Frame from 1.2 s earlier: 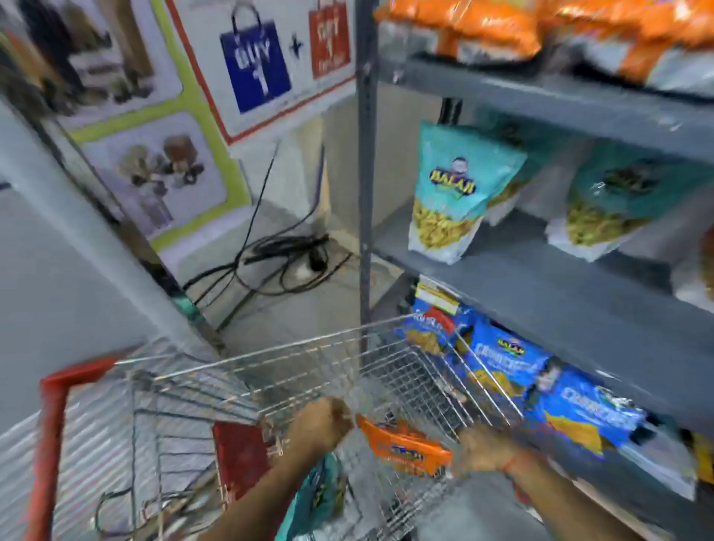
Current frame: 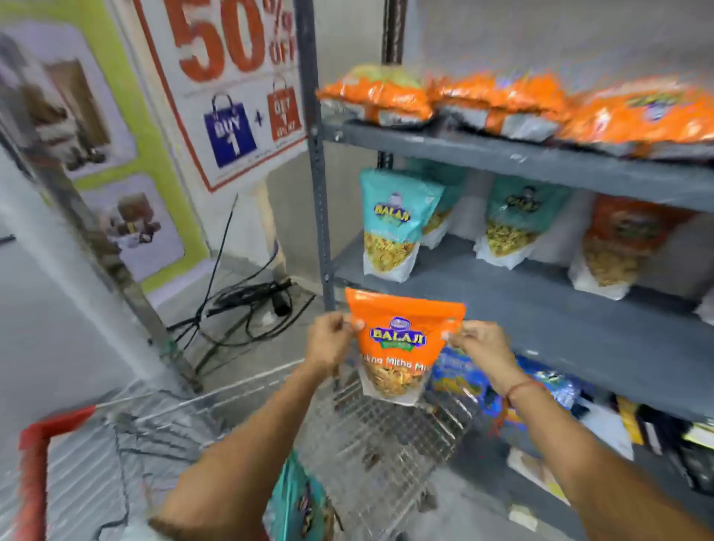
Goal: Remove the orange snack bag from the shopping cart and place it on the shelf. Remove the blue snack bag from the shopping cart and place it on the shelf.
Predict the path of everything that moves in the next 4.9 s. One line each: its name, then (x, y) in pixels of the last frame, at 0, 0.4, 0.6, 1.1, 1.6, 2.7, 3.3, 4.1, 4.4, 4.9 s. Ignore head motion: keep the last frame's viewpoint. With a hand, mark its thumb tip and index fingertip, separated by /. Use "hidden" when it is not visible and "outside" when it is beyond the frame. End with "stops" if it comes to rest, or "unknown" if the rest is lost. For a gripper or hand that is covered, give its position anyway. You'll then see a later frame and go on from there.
orange Balaji Tikha Mitha Mix pouch: (399, 347) (490, 232) (518, 232) (579, 285) (632, 298) stops
teal Balaji Khatta Mitha Mix pouch: (301, 504) (301, 504) (301, 504) (301, 504) (301, 504) (301, 504) (295, 503) (320, 399) (358, 331) (471, 237)
left hand: (362, 326)/(356, 336) (443, 161)/(436, 171) (479, 148)/(475, 155) (552, 233)/(546, 240) (612, 261)/(606, 267) (263, 357)/(257, 356) outside (289, 412)/(287, 409) (313, 302)/(313, 302) (423, 159)/(423, 152)
right hand: (446, 340)/(443, 342) (587, 180)/(590, 195) (637, 169)/(629, 182) (677, 252)/(670, 264) outside/(713, 281) (352, 314)/(354, 299) (318, 475)/(305, 473) (352, 393)/(366, 396) (399, 315)/(418, 328) (531, 215)/(531, 224)

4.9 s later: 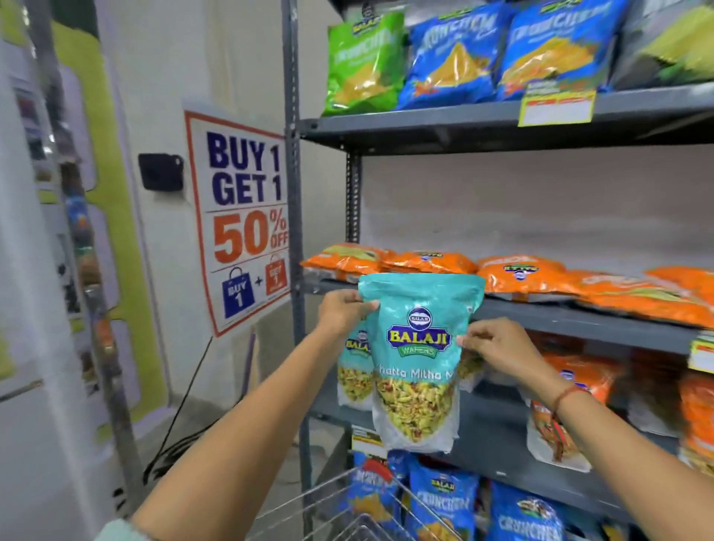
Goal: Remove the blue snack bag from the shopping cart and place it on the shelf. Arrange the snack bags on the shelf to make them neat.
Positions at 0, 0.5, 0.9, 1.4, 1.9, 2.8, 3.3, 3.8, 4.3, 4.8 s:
teal Balaji Khatta Mitha Mix pouch: (417, 359) (443, 379) (454, 373) (464, 375) (460, 386) (456, 380) stops
orange Balaji Tikha Mitha Mix pouch: (698, 426) (698, 426) (698, 426) (698, 426) (698, 426) (698, 426) (698, 426) (698, 426) outside outside
left hand: (379, 307)/(379, 303) (408, 338)/(405, 342) (426, 345)/(422, 352) (443, 355)/(437, 355) (444, 427)/(427, 412) (536, 444)/(523, 431) (555, 453)/(540, 436) (573, 438)/(545, 428) (697, 491)/(672, 468) (689, 489)/(672, 471)
right hand: (455, 342)/(456, 348) (474, 367)/(482, 381) (481, 374)/(493, 389) (485, 383)/(485, 385) (462, 434)/(467, 412) (581, 461)/(595, 447) (583, 462)/(587, 440) (592, 454)/(604, 433) outside outside

